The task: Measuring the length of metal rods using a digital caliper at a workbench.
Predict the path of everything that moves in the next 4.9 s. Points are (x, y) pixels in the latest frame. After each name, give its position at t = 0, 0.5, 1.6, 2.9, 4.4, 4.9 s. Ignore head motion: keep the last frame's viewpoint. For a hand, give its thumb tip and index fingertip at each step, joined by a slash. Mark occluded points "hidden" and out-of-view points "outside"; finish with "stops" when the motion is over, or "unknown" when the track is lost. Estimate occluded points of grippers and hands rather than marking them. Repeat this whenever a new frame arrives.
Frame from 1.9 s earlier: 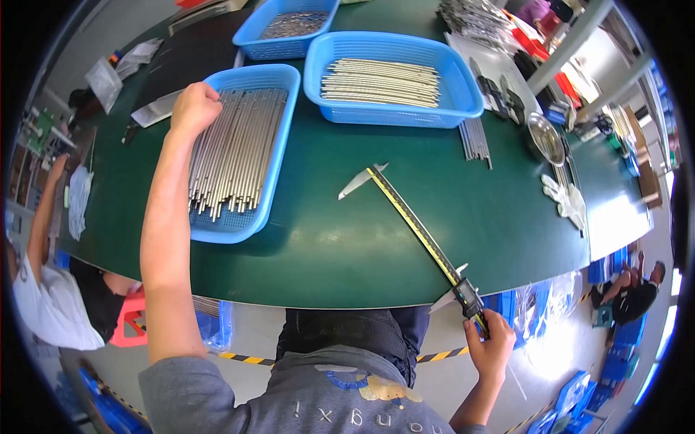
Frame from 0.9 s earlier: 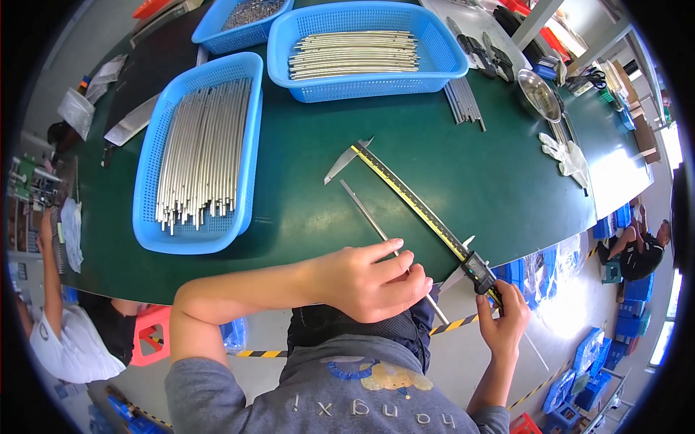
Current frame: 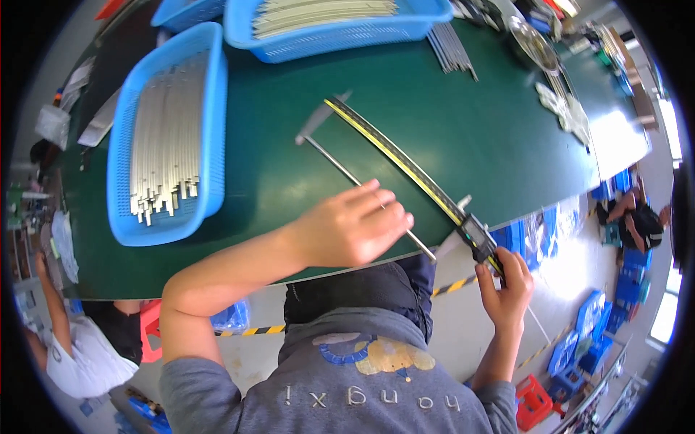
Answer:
digital caliper: (419, 177) (412, 183) (408, 190) (418, 163) (422, 174) (420, 175)
left hand: (389, 232)/(409, 223) (382, 224)/(395, 215) (361, 213)/(391, 198) (339, 12)/(335, 16) (406, 248)/(420, 239) (406, 240)/(416, 230)
right hand: (481, 266)/(497, 253) (473, 270)/(489, 256) (457, 267)/(480, 262) (482, 257)/(495, 247) stops

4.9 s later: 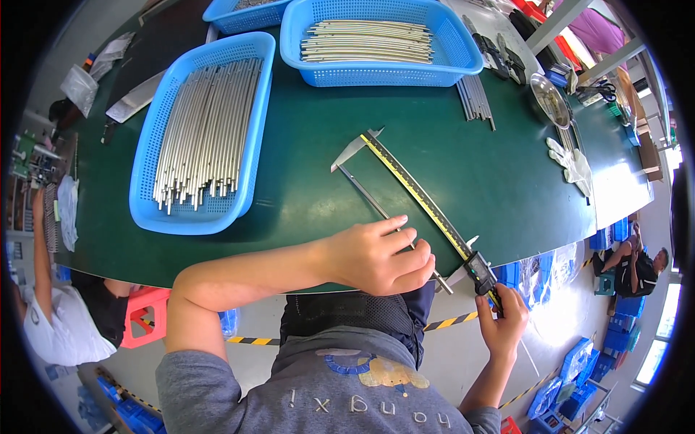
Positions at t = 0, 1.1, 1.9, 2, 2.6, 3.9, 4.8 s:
digital caliper: (432, 212) (428, 213) (429, 211) (430, 212) (427, 216) (416, 224) (435, 207)
thin metal rod: (396, 228) (392, 222) (390, 223) (391, 223) (384, 220) (380, 227) (382, 216)
left hand: (415, 268)/(426, 260) (414, 262)/(412, 255) (412, 262)/(408, 255) (412, 263)/(409, 255) (397, 254)/(407, 248) (383, 246)/(404, 240) (382, 221)/(397, 221)
right hand: (478, 297)/(495, 288) (476, 303)/(491, 290) (476, 303)/(490, 292) (476, 304)/(491, 293) (468, 304)/(486, 296) (452, 304)/(473, 295) (469, 271)/(486, 271)

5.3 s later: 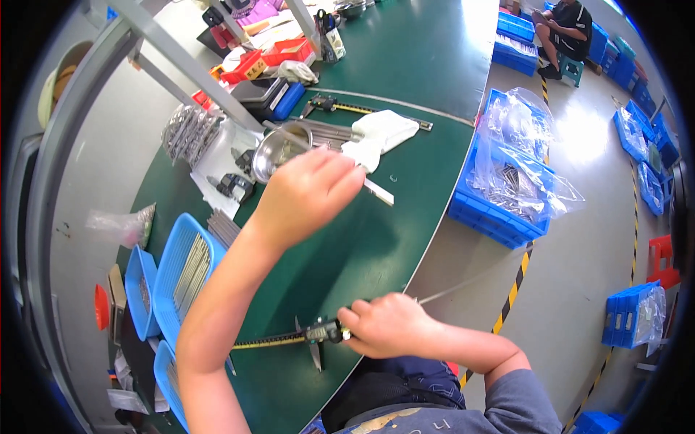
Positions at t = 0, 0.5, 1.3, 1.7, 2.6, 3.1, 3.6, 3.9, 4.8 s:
digital caliper: (291, 340) (293, 346) (316, 311) (323, 284) (338, 310) (337, 309) (337, 308) (335, 312) (329, 331)
thin metal rod: (329, 163) (317, 129) hidden hidden hidden hidden hidden hidden hidden
thin metal rod: hidden hidden hidden hidden (141, 380) (292, 376) (286, 373) (288, 369) (282, 373)
left hand: (336, 184)/(352, 173) (315, 139)/(328, 130) (191, 376)/(189, 379) (195, 375)/(192, 373) (160, 375)/(157, 372) (328, 389)/(324, 388) (322, 381)/(316, 380) (324, 376)/(319, 374) (312, 378)/(309, 375)
right hand: (348, 338)/(355, 320) (351, 347)/(353, 325) (394, 316)/(378, 279) (407, 302)/(392, 267) (417, 336)/(423, 317) (419, 337)/(422, 317) (419, 338)/(423, 319) (422, 346)/(425, 327) (409, 363)/(417, 345)

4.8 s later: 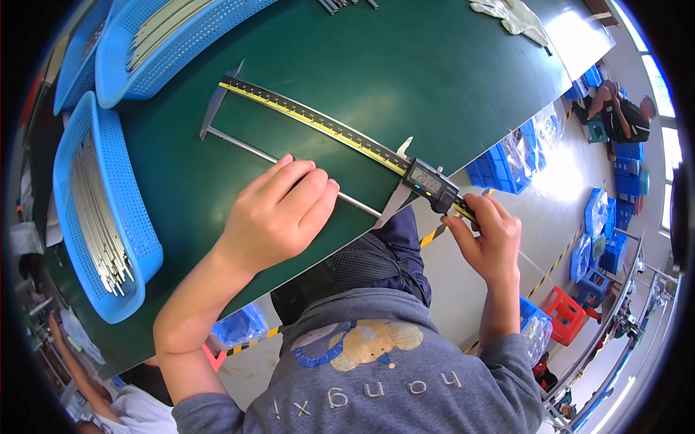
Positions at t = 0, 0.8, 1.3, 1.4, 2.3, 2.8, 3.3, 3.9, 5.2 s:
digital caliper: (353, 140) (345, 146) (354, 128) (352, 119) (362, 115) (357, 122) (355, 124) (353, 128) (338, 148)
thin metal rod: (293, 170) (290, 177) (180, 9) (186, 19) (166, 23) stops
thin metal rod: hidden hidden hidden hidden (90, 208) (309, 180) (305, 173) (303, 170) (283, 183)
left hand: (321, 195)/(328, 188) (308, 196)/(314, 187) outside (219, 1)/(215, 7) (74, 181)/(73, 176) (356, 222)/(363, 206) (347, 209)/(350, 196) (342, 204)/(340, 197) (310, 201)/(322, 189)
right hand: (444, 219)/(464, 203) (434, 218)/(453, 200) (443, 200)/(459, 188) (447, 199)/(462, 185) (459, 192)/(473, 179) (455, 197)/(469, 181) unknown

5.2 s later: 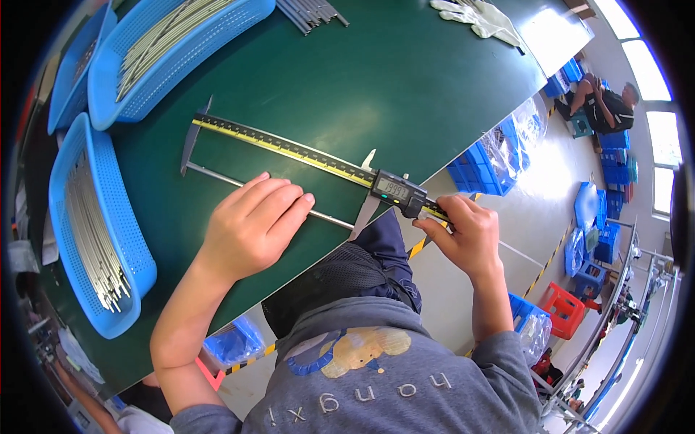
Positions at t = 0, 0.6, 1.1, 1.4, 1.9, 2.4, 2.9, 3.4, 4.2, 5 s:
digital caliper: (320, 161) (319, 151) (318, 156) (314, 143) (302, 147) (300, 144) (307, 134) (318, 116) (336, 109) (332, 123)
thin metal rod: (268, 196) (253, 183) (160, 48) hidden hidden hidden hidden hidden hidden hidden
thin metal rod: hidden hidden hidden hidden hidden hidden (100, 254) (121, 238) (93, 119) (271, 172)
left hand: (295, 212)/(306, 199) (254, 185)/(260, 171) (162, 38)/(160, 37) (208, 34)/(199, 38) (77, 139)/(70, 139) (78, 193)/(71, 196) (75, 208)/(74, 206) (107, 216)/(105, 218) (119, 160)/(108, 132) (312, 195)/(310, 180)
right hand: (415, 222)/(439, 210) (412, 210)/(433, 194) (404, 198)/(425, 182) (397, 185)/(422, 171) (382, 187)/(410, 174) (374, 188)/(405, 175) (404, 182)/(433, 170) (417, 167)/(443, 157) (433, 175)/(448, 156) (430, 191)/(447, 165)

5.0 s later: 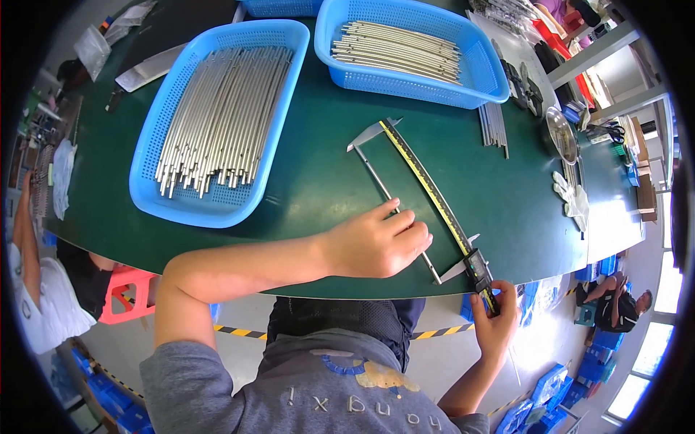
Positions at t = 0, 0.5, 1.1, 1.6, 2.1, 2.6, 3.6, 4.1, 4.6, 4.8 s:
digital caliper: (441, 207) (431, 209) (430, 213) (429, 220) (425, 222) (420, 221) (428, 215) (430, 221) (423, 225) (420, 224)
thin metal rod: (397, 212) (391, 211) (392, 216) (389, 216) (387, 218) (384, 220) (391, 218) (391, 219) stops
left hand: (412, 248)/(421, 238) (391, 240)/(405, 234) (392, 244)/(405, 240) (388, 238)/(402, 234) (384, 235)/(396, 231) (378, 226)/(401, 223) (391, 243)/(400, 236) (392, 238)/(405, 236) (384, 232)/(405, 229) (382, 231)/(406, 226)
right hand: (472, 298)/(493, 287) (466, 304)/(484, 296) (462, 309)/(478, 303) (460, 310)/(476, 305) (456, 308)/(471, 308) (448, 309)/(467, 305) (459, 310)/(474, 304) (460, 312)/(476, 304) (452, 308)/(468, 310) (447, 310)/(466, 307)

